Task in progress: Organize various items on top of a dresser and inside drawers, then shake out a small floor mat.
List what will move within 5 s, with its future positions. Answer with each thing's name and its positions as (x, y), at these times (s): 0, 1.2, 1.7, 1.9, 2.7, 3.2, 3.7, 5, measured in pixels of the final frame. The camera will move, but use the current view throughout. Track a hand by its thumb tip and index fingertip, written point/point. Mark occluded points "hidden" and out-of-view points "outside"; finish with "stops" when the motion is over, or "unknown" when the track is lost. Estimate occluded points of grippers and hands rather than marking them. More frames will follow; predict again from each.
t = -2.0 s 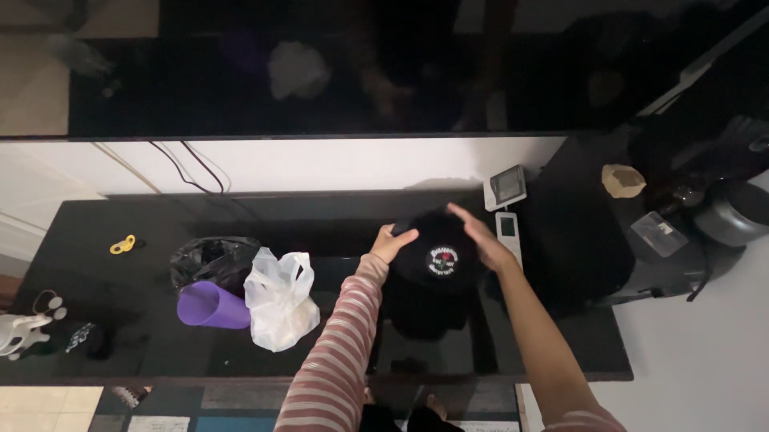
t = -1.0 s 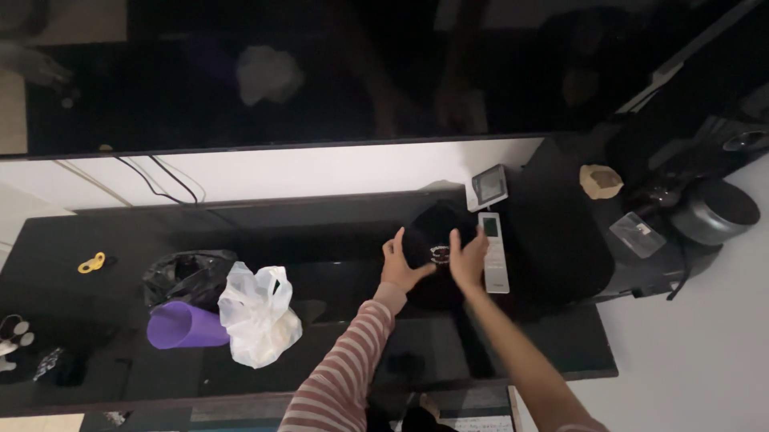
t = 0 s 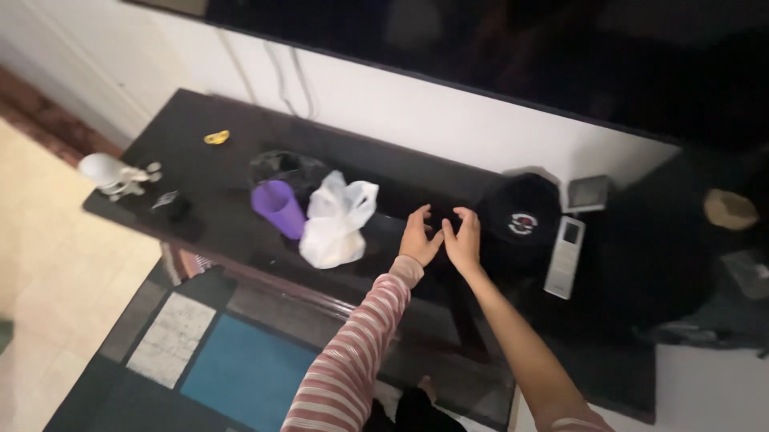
black plastic bag: (286, 172) (286, 172) (286, 172) (286, 172) (386, 112) (431, 202) (428, 199) (432, 219)
white plastic bag: (336, 222) (336, 222) (336, 222) (336, 222) (336, 222) (336, 222) (308, 209) (376, 169)
left hand: (445, 231)/(423, 202) (206, 238)/(191, 222) (237, 174)/(229, 154) (268, 193)/(269, 157) (363, 124)/(366, 102) (410, 200)/(415, 181) (344, 221)/(374, 168) (379, 170)/(385, 150)
right hand: (445, 219)/(457, 207) (216, 226)/(220, 212) (238, 158)/(248, 147) (251, 152)/(262, 144) (356, 162)/(365, 157) (432, 216)/(462, 215) (440, 217)/(468, 216) (456, 207)/(475, 210)

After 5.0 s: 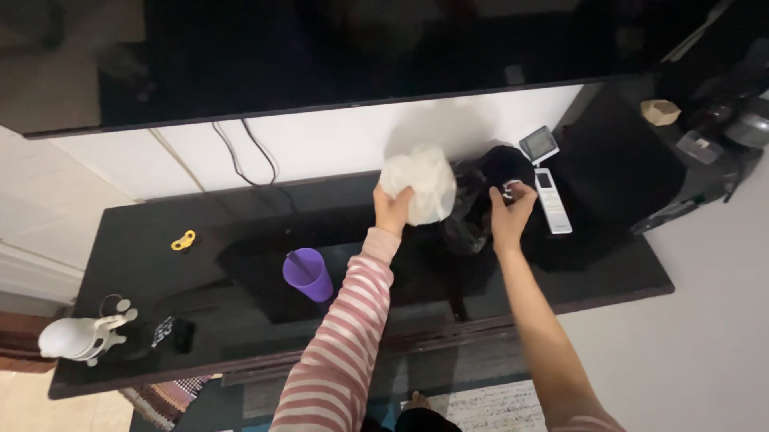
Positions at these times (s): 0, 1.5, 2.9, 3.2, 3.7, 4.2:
black plastic bag: (469, 210) (427, 245) (220, 222) (238, 239) (221, 259) (188, 256)
left hand: (412, 187)/(406, 168) (413, 223)/(410, 216) (207, 233)/(207, 225) (225, 260)/(221, 249) (166, 276)/(157, 267) (43, 279)/(42, 273)
right hand: (491, 187)/(507, 181) (421, 256)/(428, 220) (224, 233)/(217, 213) (233, 261)/(228, 240) (148, 261)/(144, 250) (93, 282)/(91, 276)

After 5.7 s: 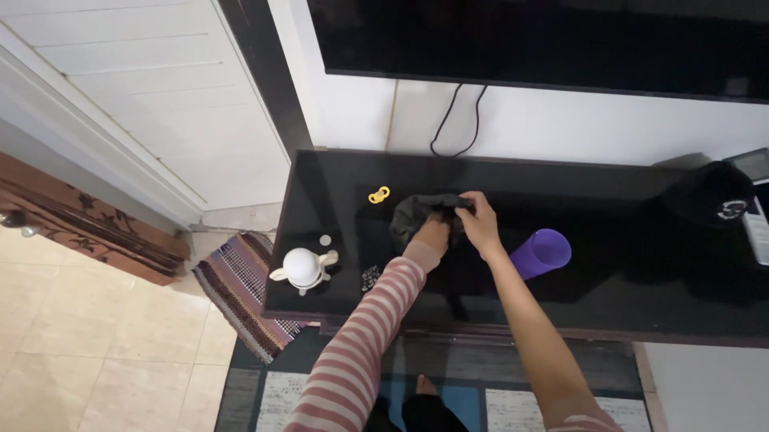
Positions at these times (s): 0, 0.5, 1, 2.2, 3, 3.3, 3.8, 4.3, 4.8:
black plastic bag: (428, 220) (435, 236) stops
white astronaut figurine: (304, 269) (304, 269) (304, 263) (353, 208) stops
silver coins: (326, 240) (326, 240) (326, 240) (338, 251) hidden hidden hidden hidden hidden
dark wooden drawer: hidden hidden hidden hidden hidden hidden (546, 355) (546, 355) (548, 330)
left hand: (445, 235)/(449, 223) (397, 218)/(395, 208) (290, 220)/(289, 217) (332, 240)/(326, 232) (388, 235)/(396, 243) (450, 268)/(455, 278) (534, 333)/(537, 345) (543, 332)/(546, 344) (555, 314)/(541, 311)
right hand: (461, 208)/(467, 195) (388, 193)/(392, 183) (320, 254)/(330, 249) (333, 256)/(337, 242) (392, 270)/(392, 262) (463, 313)/(465, 304) (583, 369)/(586, 361) (578, 347)/(576, 346) (547, 313)/(540, 312)

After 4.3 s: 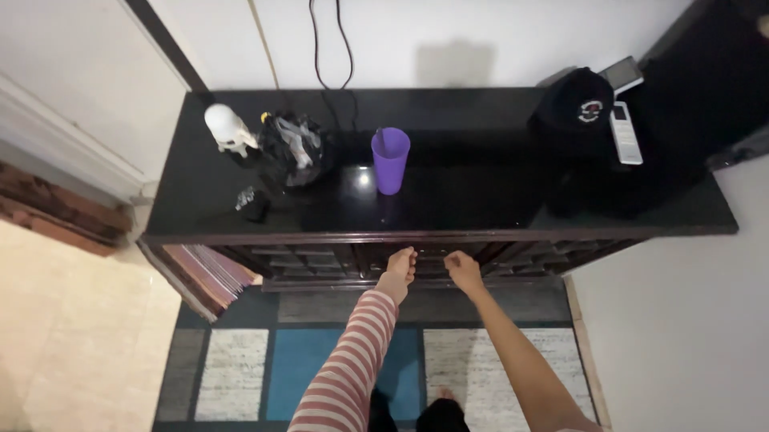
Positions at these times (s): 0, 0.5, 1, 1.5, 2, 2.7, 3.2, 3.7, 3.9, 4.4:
dark wooden drawer: (430, 258) (436, 252) (439, 270) (439, 291) (451, 306) stops
white plastic bottle: hidden hidden hidden (473, 277) (462, 294) (468, 276) (449, 233) (443, 195) stops
white bottle lid: hidden hidden hidden (489, 276) (482, 272) (470, 266) (451, 224) (444, 189) (446, 182) (450, 179)
left hand: (412, 244)/(414, 253) (439, 235)/(431, 235) (437, 268)/(434, 267) (444, 297)/(438, 298) (460, 288)/(453, 279) (489, 294)/(463, 263) (467, 242)/(450, 219) (463, 201)/(447, 173) stops
right hand: (445, 254)/(446, 254) (437, 237)/(434, 239) (443, 264)/(440, 268) (438, 299)/(434, 308) (460, 289)/(469, 275) (461, 267)/(474, 258) (451, 232)/(458, 218) (452, 198)/(445, 181) (448, 195)/(442, 162) (455, 187)/(445, 170)

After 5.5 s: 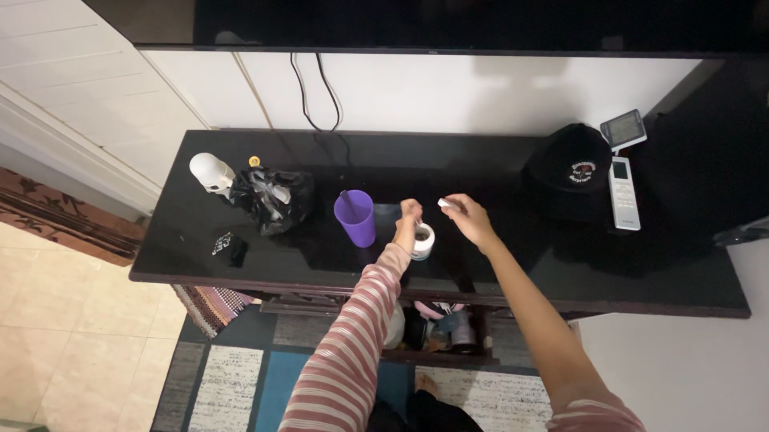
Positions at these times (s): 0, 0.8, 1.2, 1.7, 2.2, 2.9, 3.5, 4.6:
white plastic bottle: (422, 244) (427, 243) (430, 237) (430, 241) (432, 241) (433, 236) (425, 244) (434, 340)
white bottle lid: (447, 204) (426, 227) (433, 224) (434, 225) (436, 228) (434, 223) (427, 227) (440, 345)
left hand: (411, 202)/(418, 203) (428, 231)/(424, 218) (437, 228)/(425, 213) (441, 241)/(436, 218) (433, 237)/(431, 217) (441, 232)/(435, 216) (435, 243)/(426, 217) (426, 359)/(419, 326)
right hand: (444, 208)/(446, 199) (426, 241)/(428, 215) (422, 244)/(426, 215) (423, 243)/(428, 211) (422, 243)/(426, 213) (422, 241)/(425, 213) (420, 243)/(425, 217) (436, 335)/(441, 325)

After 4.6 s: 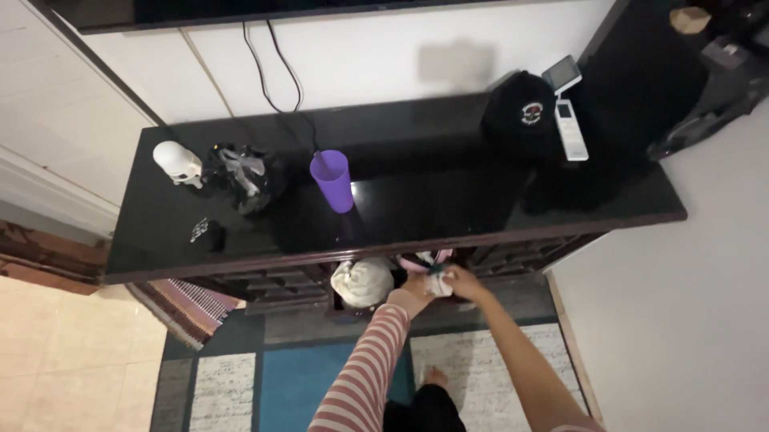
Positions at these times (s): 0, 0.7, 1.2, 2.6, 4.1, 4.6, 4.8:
dark wooden drawer: (411, 304) (411, 304) (418, 281) (401, 248) (358, 237) stops
white plastic bottle: (439, 283) (446, 272) (451, 264) hidden hidden hidden hidden
white bottle lid: (445, 286) (454, 271) (461, 261) hidden hidden hidden hidden
small black item with white print: (207, 233) (207, 233) (207, 233) (207, 233) (238, 202) (314, 248) (345, 267)
left hand: (436, 292)/(425, 267) (419, 275)/(411, 270) (383, 288)/(387, 292) (369, 240)/(361, 228) (253, 212)/(248, 197) (319, 248)/(315, 235) (347, 264)/(343, 255)
right hand: (440, 277)/(443, 269) (432, 277)/(435, 275) (470, 263)/(450, 278) (476, 222)/(434, 221) (302, 195)/(297, 202) (370, 242)/(364, 247) (391, 266)/(387, 272)

